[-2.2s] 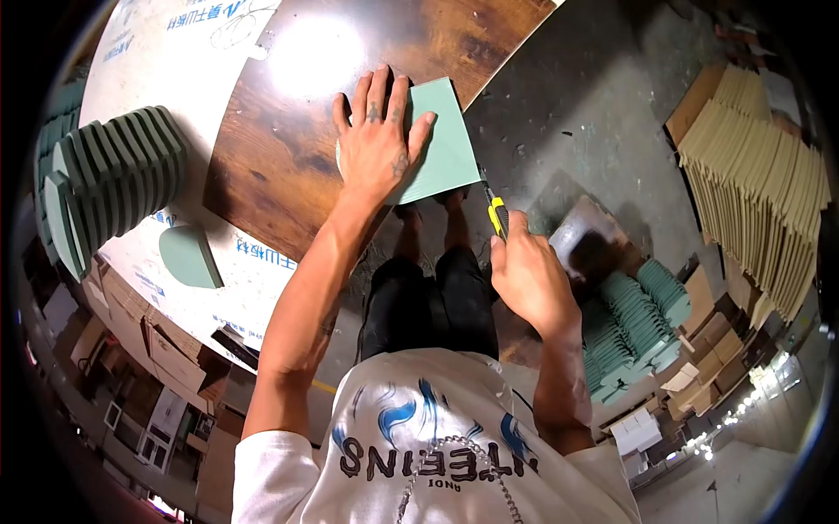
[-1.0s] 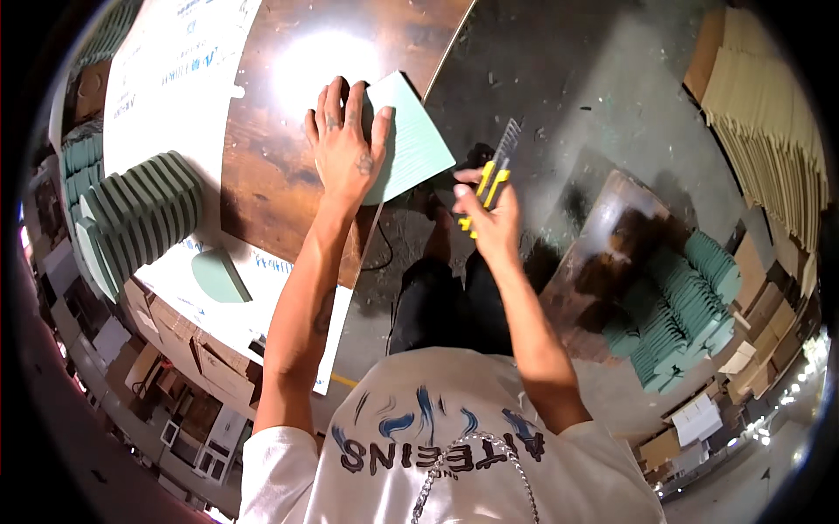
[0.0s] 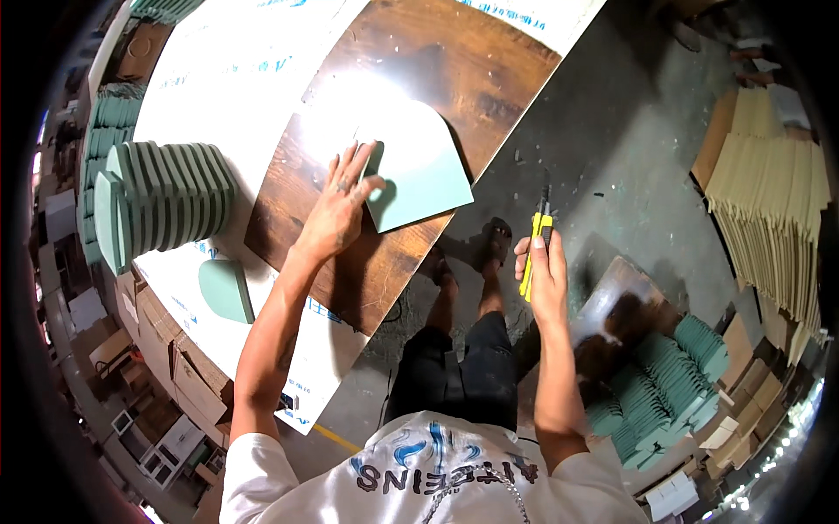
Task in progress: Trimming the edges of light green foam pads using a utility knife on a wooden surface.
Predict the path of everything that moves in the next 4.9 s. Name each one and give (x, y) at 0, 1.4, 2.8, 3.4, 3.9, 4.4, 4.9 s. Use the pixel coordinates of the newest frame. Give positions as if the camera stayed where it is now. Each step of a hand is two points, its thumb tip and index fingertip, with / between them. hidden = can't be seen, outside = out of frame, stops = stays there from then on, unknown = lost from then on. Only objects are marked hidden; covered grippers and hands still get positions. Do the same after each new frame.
yellow and black utility knife: (539, 238) (502, 215) (479, 144) (488, 149) (463, 105) (499, 122) (487, 91)
light green arched foam pad: (413, 164) (424, 167) (410, 162) (397, 138) (392, 137) (398, 106) (391, 109)
left hand: (350, 193)/(379, 177) (405, 145)/(383, 122) (393, 135)/(366, 119) (387, 100)/(362, 97) (381, 106)/(359, 94) (386, 67)/(346, 69) (374, 89)/(346, 86)
right hand: (535, 238)/(529, 225) (504, 241)/(510, 205) (489, 169)/(485, 135) (498, 176)/(493, 139) (475, 126)/(473, 94) (509, 144)/(503, 109) (502, 111)/(489, 76)

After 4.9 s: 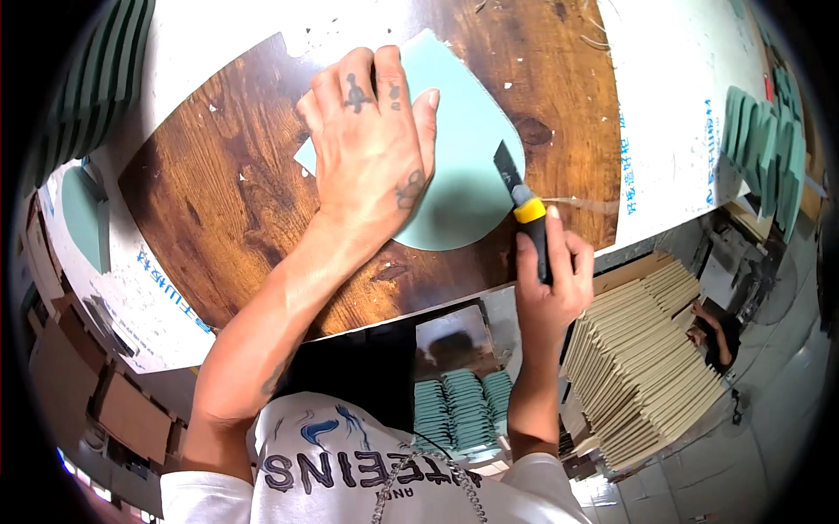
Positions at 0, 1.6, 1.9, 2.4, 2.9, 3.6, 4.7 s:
yellow and black utility knife: (530, 211) (586, 343) (537, 260) (536, 253) (572, 167) (566, 240) (491, 312)
light green arched foam pad: (422, 147) (519, 167) (491, 130) (506, 136) (512, 133) (503, 140) (519, 187)
left hand: (429, 96)/(397, 50) (488, 219)/(475, 142) (512, 88)/(468, 10) (528, 84)/(517, 37) (520, 82)/(507, 45) (534, 160)/(542, 86) (542, 169)/(527, 98)
right hand: (520, 238)/(551, 208) (575, 354)/(571, 319) (514, 290)/(552, 271) (517, 280)/(553, 263) (562, 204)/(589, 177) (550, 266)/(586, 244) (473, 334)/(511, 314)

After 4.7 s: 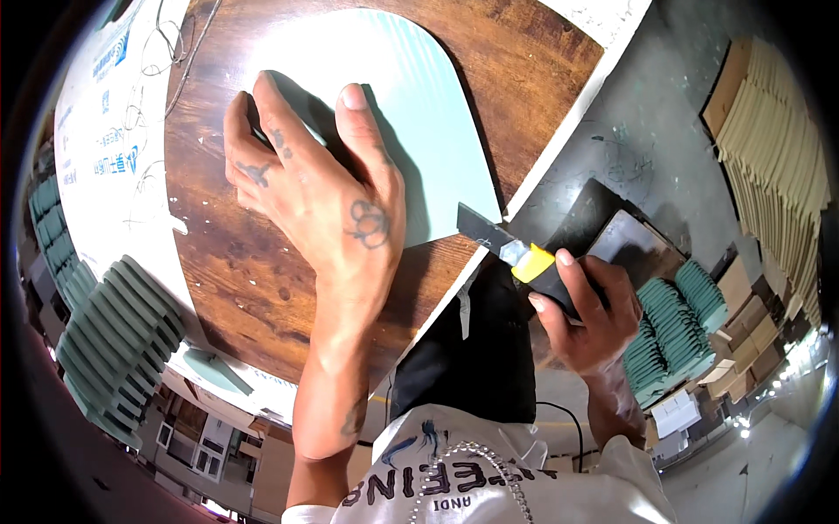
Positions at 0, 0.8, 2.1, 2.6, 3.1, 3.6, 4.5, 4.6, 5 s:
yellow and black utility knife: (532, 263) (531, 160) (529, 80) (484, 41) outside (558, 129) (490, 44) (463, 30) (549, 115)
light green arched foam pad: (378, 131) (369, 129) (363, 126) (368, 125) (423, 151) (388, 152) (397, 152) (399, 151) (349, 128)
left hand: (362, 94)/(272, 77) (345, 102)/(280, 75) (348, 108)/(260, 83) (358, 117)/(264, 106) (410, 127)/(337, 96) (353, 141)/(279, 120) (364, 142)/(290, 122) (366, 140)/(297, 119) (307, 108)/(213, 118)
right hand: (530, 299)/(554, 254) (557, 201)/(560, 141) (563, 111)/(537, 45) (534, 71)/(492, 4) (508, 9)/outside (584, 166)/(578, 97) (542, 65)/(494, 4) (529, 53)/outside (579, 151)/(565, 87)

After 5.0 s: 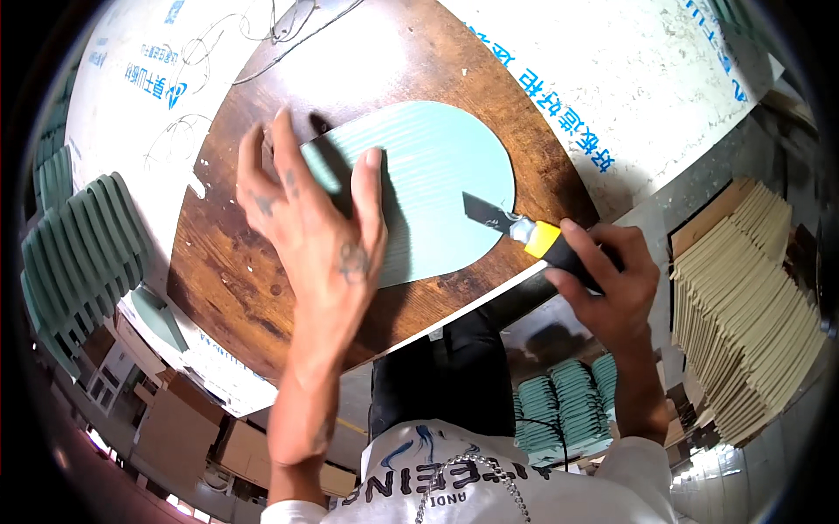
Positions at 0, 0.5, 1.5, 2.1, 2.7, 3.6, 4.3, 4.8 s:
yellow and black utility knife: (541, 240) (534, 197) (519, 147) (524, 154) (520, 176) (460, 78) (594, 157) (609, 268)
light green arched foam pad: (400, 194) (412, 184) (404, 200) (394, 191) (374, 173) (206, 189) (275, 221) (459, 353)
left hand: (372, 158)/(286, 117) (375, 174)/(291, 148) (376, 169)/(302, 135) (395, 161)/(311, 97) (348, 126)/(308, 101) (374, 133)/(326, 110) (422, 118)/(391, 59) (408, 211)/(402, 183)
right hand: (550, 270)/(563, 230) (543, 230)/(558, 183) (545, 178)/(551, 132) (538, 184)/(546, 143) (533, 212)/(541, 158) (490, 110)/(469, 53) (555, 191)/(589, 181) (574, 268)/(581, 256)

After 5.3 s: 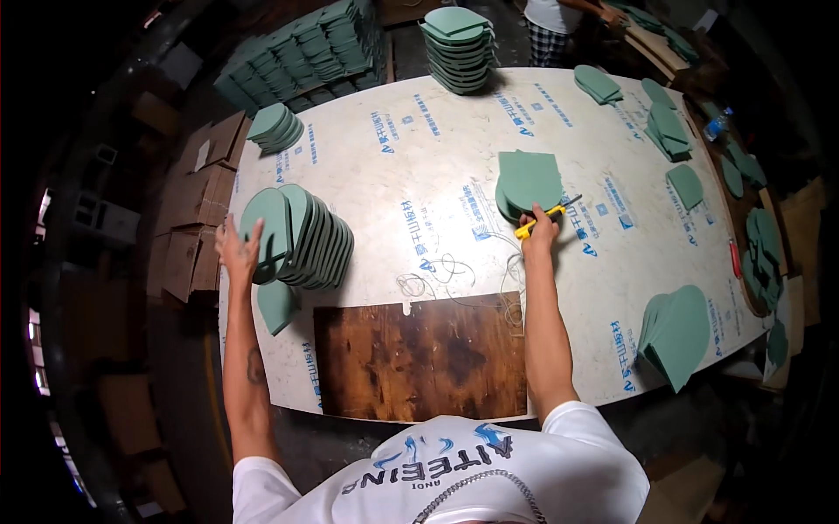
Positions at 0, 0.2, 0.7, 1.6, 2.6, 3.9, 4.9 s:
yellow and black utility knife: (544, 219) (524, 216) (515, 309) (525, 498) (431, 474) (427, 453) (452, 463)
light green arched foam pad: (530, 181) (522, 177) (509, 195) stops
light green arched foam pad: (265, 228) (260, 223) (265, 215) (274, 287) (428, 394) (421, 413) (401, 428)
left hand: (260, 222)/(228, 218) (283, 217)/(249, 213) (294, 212)/(256, 198) (244, 266)/(270, 247) (448, 400)/(444, 366) (440, 410)/(437, 381) (400, 409)/(408, 399)
right hand: (532, 203)/(542, 209) (519, 199)/(521, 203) (511, 318)/(527, 299) (529, 489)/(533, 491) (432, 469)/(435, 467) (416, 459)/(429, 460) (440, 451)/(448, 447)

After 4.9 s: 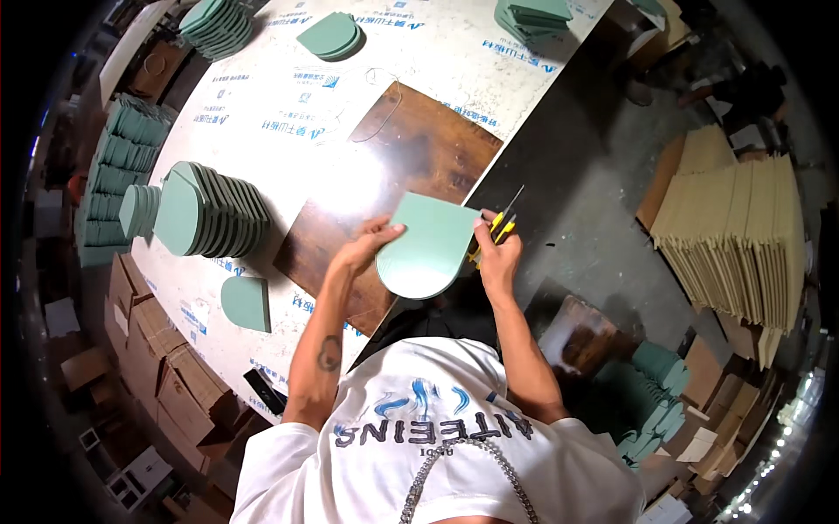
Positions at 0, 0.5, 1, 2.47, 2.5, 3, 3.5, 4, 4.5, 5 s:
yellow and black utility knife: (499, 223) (508, 269) (475, 266) (464, 249) (465, 248) (465, 240) (467, 246) (468, 236) (469, 254) (499, 255)
light green arched foam pad: (426, 244) (411, 220) (419, 227) (416, 225) (418, 224) (414, 220) (415, 220) (418, 222) (424, 213) (409, 178)
left hand: (405, 225)/(407, 224) (436, 265)/(445, 241) (416, 212)/(397, 197) (410, 211)/(393, 198) (410, 211)/(392, 198) (405, 206)/(387, 194) (406, 206)/(389, 195) (407, 207)/(390, 196) (424, 229)/(390, 216) (407, 175)/(379, 160)
right hand: (477, 220)/(480, 216) (499, 263)/(500, 264) (470, 262)/(477, 265) (447, 249)/(454, 239) (447, 248)/(454, 238) (448, 240)/(456, 238) (451, 241)/(454, 235) (458, 235)/(463, 231) (459, 239)/(457, 239) (504, 240)/(490, 239)

